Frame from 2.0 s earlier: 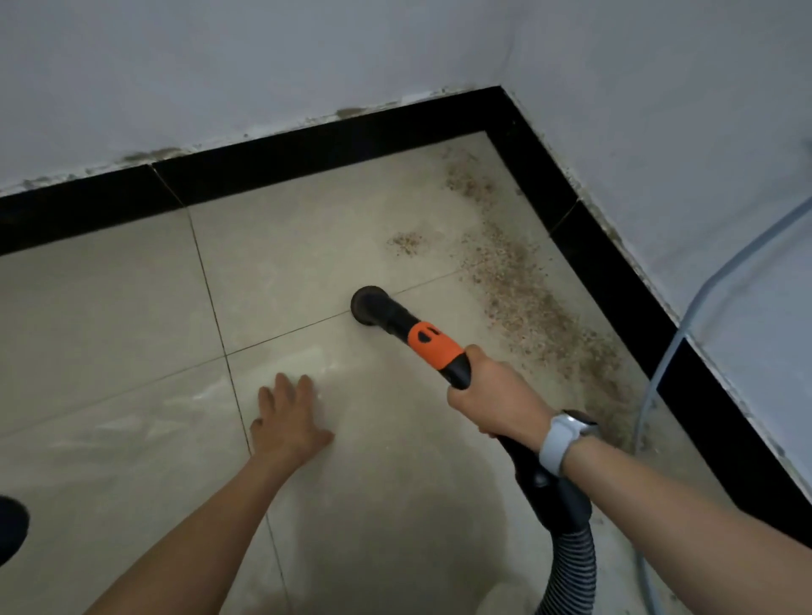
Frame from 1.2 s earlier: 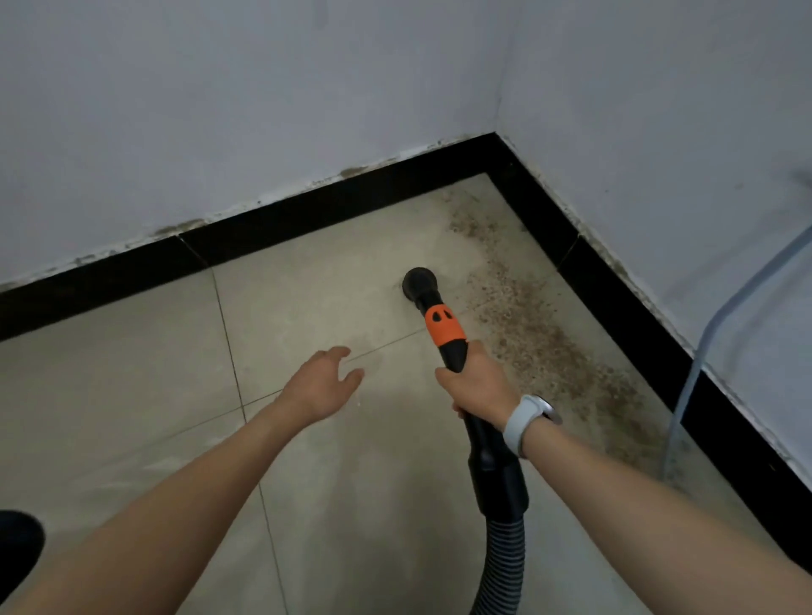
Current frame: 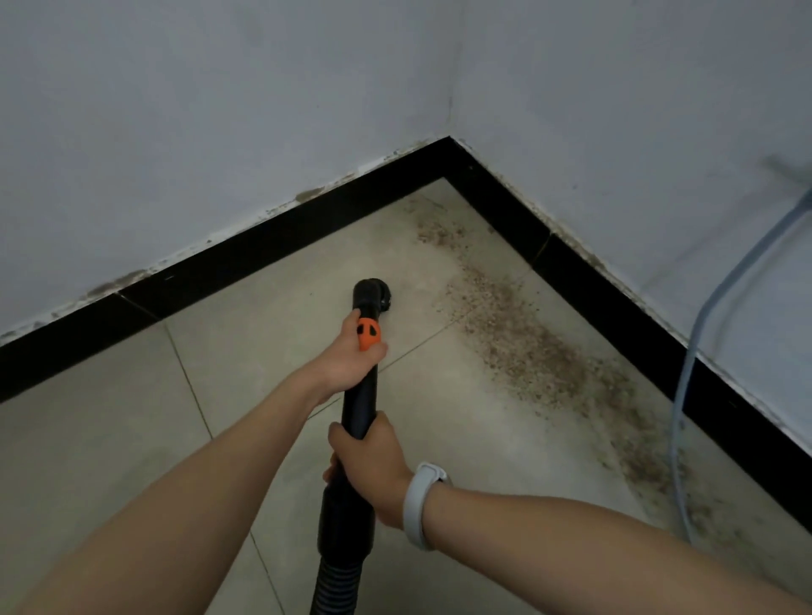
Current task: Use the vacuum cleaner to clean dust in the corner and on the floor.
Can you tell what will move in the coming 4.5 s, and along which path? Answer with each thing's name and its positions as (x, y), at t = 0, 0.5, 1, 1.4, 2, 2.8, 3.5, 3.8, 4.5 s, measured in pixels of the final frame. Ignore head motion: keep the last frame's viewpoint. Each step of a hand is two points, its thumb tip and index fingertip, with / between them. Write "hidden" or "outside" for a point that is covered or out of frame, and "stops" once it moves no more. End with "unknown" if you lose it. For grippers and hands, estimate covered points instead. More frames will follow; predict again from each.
black vacuum hose with orange-collared wand and brush nozzle: (368, 335) (306, 340) (338, 297) (393, 246) (442, 214) (427, 222) (461, 230) (470, 232) (442, 256)
left hand: (390, 340)/(359, 306) (325, 336)/(291, 313) (363, 296)/(323, 274) (369, 339)/(336, 305) (378, 372)/(343, 319) stops
right hand: (331, 426)/(344, 430) (296, 439)/(308, 433) (333, 378)/(344, 374) (386, 314)/(395, 308) (428, 276)/(436, 274) (414, 287)/(421, 286) (445, 299)/(452, 299) (451, 300)/(457, 299) (443, 329)/(450, 325)

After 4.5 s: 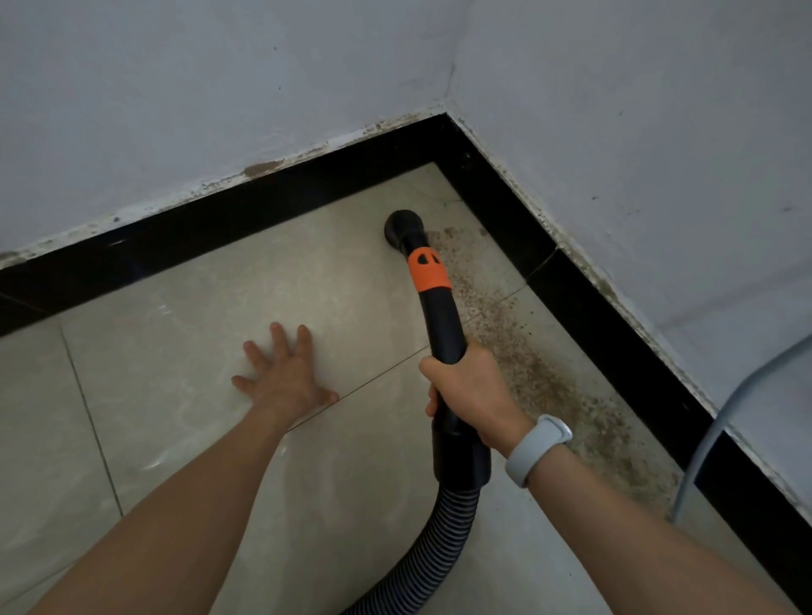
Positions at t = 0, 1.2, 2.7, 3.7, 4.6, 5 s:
black vacuum hose with orange-collared wand and brush nozzle: (429, 270) (417, 228) (429, 234) (402, 309) (456, 315) (428, 308)
left hand: (338, 393)/(302, 324) (440, 238)/(409, 225) (440, 254)/(424, 212) (416, 318)/(396, 277) (470, 331)/(457, 292) (447, 319)/(417, 266)
right hand: (422, 363)/(432, 359) (403, 311)/(418, 307) (405, 318)/(424, 309) (357, 391)/(374, 396) (409, 391)/(419, 392) (388, 407)/(399, 396)

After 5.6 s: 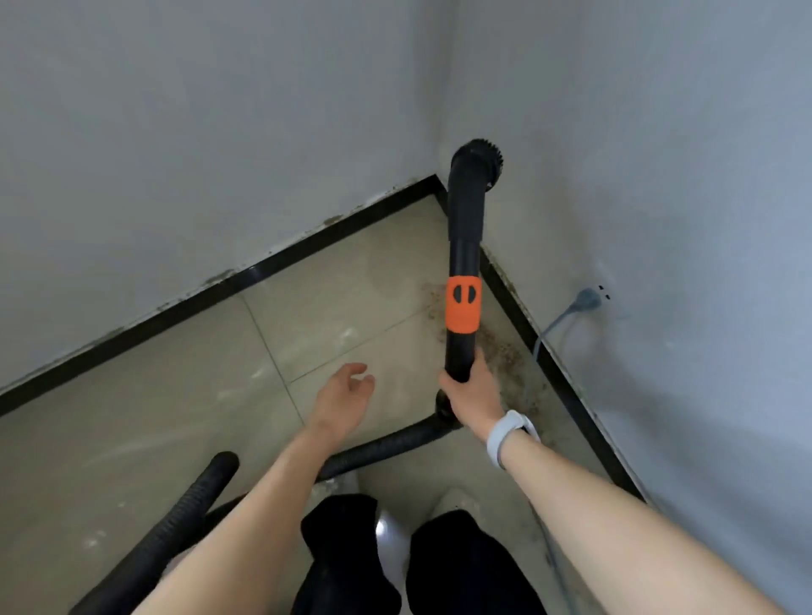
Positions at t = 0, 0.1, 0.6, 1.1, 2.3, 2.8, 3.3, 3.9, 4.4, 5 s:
black vacuum hose with orange-collared wand and brush nozzle: (463, 306) (470, 306) (512, 341) (544, 351) (476, 474) (389, 562) (352, 595) (347, 487) (301, 545) (340, 527)
left hand: (370, 374)/(368, 366) (367, 401)/(366, 393) (319, 362)/(327, 349) (468, 303)/(472, 293) (500, 460)/(507, 452) (432, 566)/(448, 536) outside (378, 493)/(360, 498) (337, 561)/(307, 556) (371, 542)/(346, 529)
right hand: (438, 368)/(447, 348) (449, 376)/(457, 353) (492, 423)/(501, 394) (510, 417)/(518, 397) (426, 465)/(448, 483) (321, 531)/(341, 548) (285, 546)/(306, 562) (43, 533)/(112, 534) (19, 597)/(96, 588) outside

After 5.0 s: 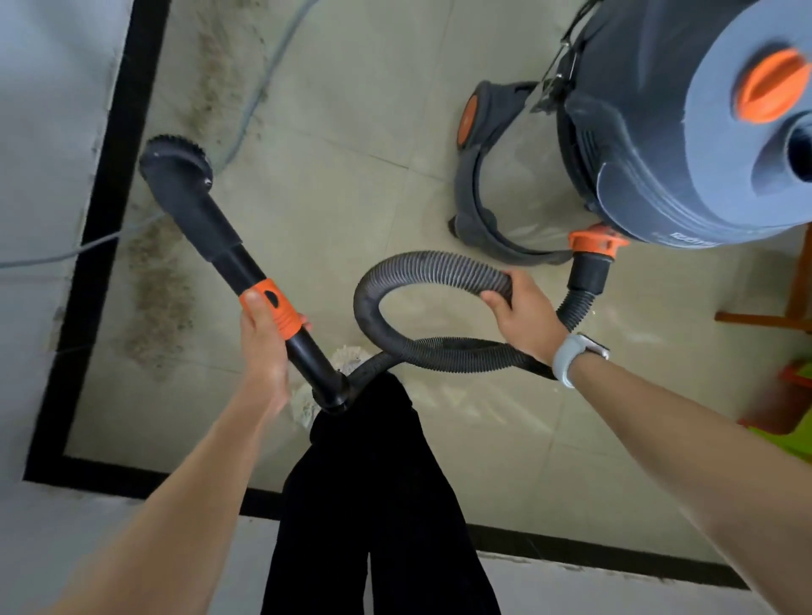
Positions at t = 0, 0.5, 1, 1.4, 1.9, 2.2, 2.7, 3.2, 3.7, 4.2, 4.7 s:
black vacuum hose with orange-collared wand and brush nozzle: (275, 311) (239, 378) (101, 408) outside outside outside outside outside outside outside (40, 480)
left hand: (251, 284)/(283, 301) (190, 355)/(256, 375) (53, 391)/(131, 402) outside outside outside outside outside outside (71, 428)/(45, 399) (166, 408)/(170, 393)
right hand: (482, 295)/(497, 278) (388, 315)/(404, 292) (273, 431)/(288, 411) (31, 535)/(93, 481) (23, 490)/(36, 415) (8, 414)/outside (109, 352)/(19, 290) (24, 394)/outside (17, 419)/outside (73, 406)/(67, 365) (195, 389)/(165, 360)

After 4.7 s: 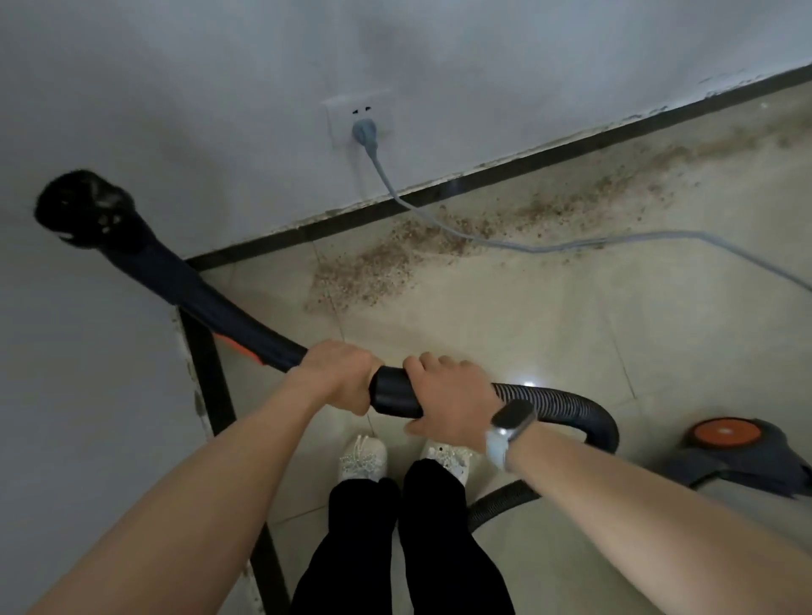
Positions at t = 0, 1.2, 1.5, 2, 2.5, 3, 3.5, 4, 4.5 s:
black vacuum hose with orange-collared wand and brush nozzle: (241, 341) (310, 326) (354, 320) (369, 331) (356, 343) (325, 316) (295, 320) (343, 347) (300, 342)
left hand: (361, 396)/(373, 386) (375, 338)/(372, 325) (372, 330)/(369, 313) (312, 331)/(273, 308) (317, 373)/(272, 345) (318, 375)/(271, 344) (281, 362)/(270, 369) (280, 385)/(256, 369) (276, 403)/(251, 389)
right hand: (403, 418)/(408, 367) (390, 333)/(393, 320) (392, 323)/(392, 312) (374, 340)/(378, 314) (356, 351)/(359, 319) (321, 324)/(326, 304) (293, 325)/(294, 307) (337, 354)/(336, 332) (300, 349)/(302, 333)

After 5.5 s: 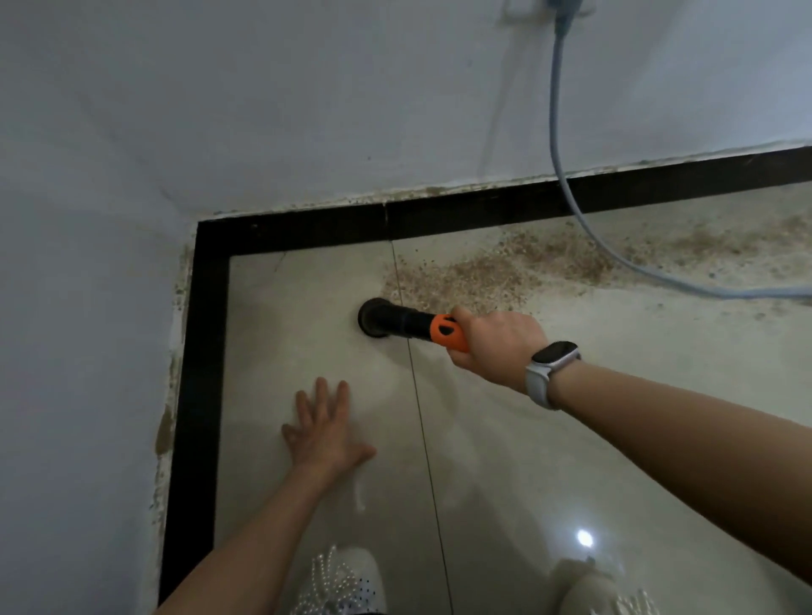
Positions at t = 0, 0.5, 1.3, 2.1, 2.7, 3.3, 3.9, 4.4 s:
black vacuum hose with orange-collared wand and brush nozzle: (448, 332) (491, 361) (400, 285) (487, 390) (491, 420) (548, 426) (555, 343) (518, 447)
left hand: (373, 445)/(342, 379) (374, 447)/(340, 376) (374, 448)/(342, 376) (374, 439)/(344, 378) (458, 370)/(426, 369) (518, 365)/(471, 353) (533, 277)/(482, 251) (478, 386)/(436, 371)
right hand: (448, 339)/(455, 316) (484, 367)/(494, 344) (407, 299)/(415, 280) (489, 401)/(496, 378) (514, 464)/(540, 456) (567, 480)/(589, 477) (563, 406)/(586, 397) (539, 489)/(544, 468)

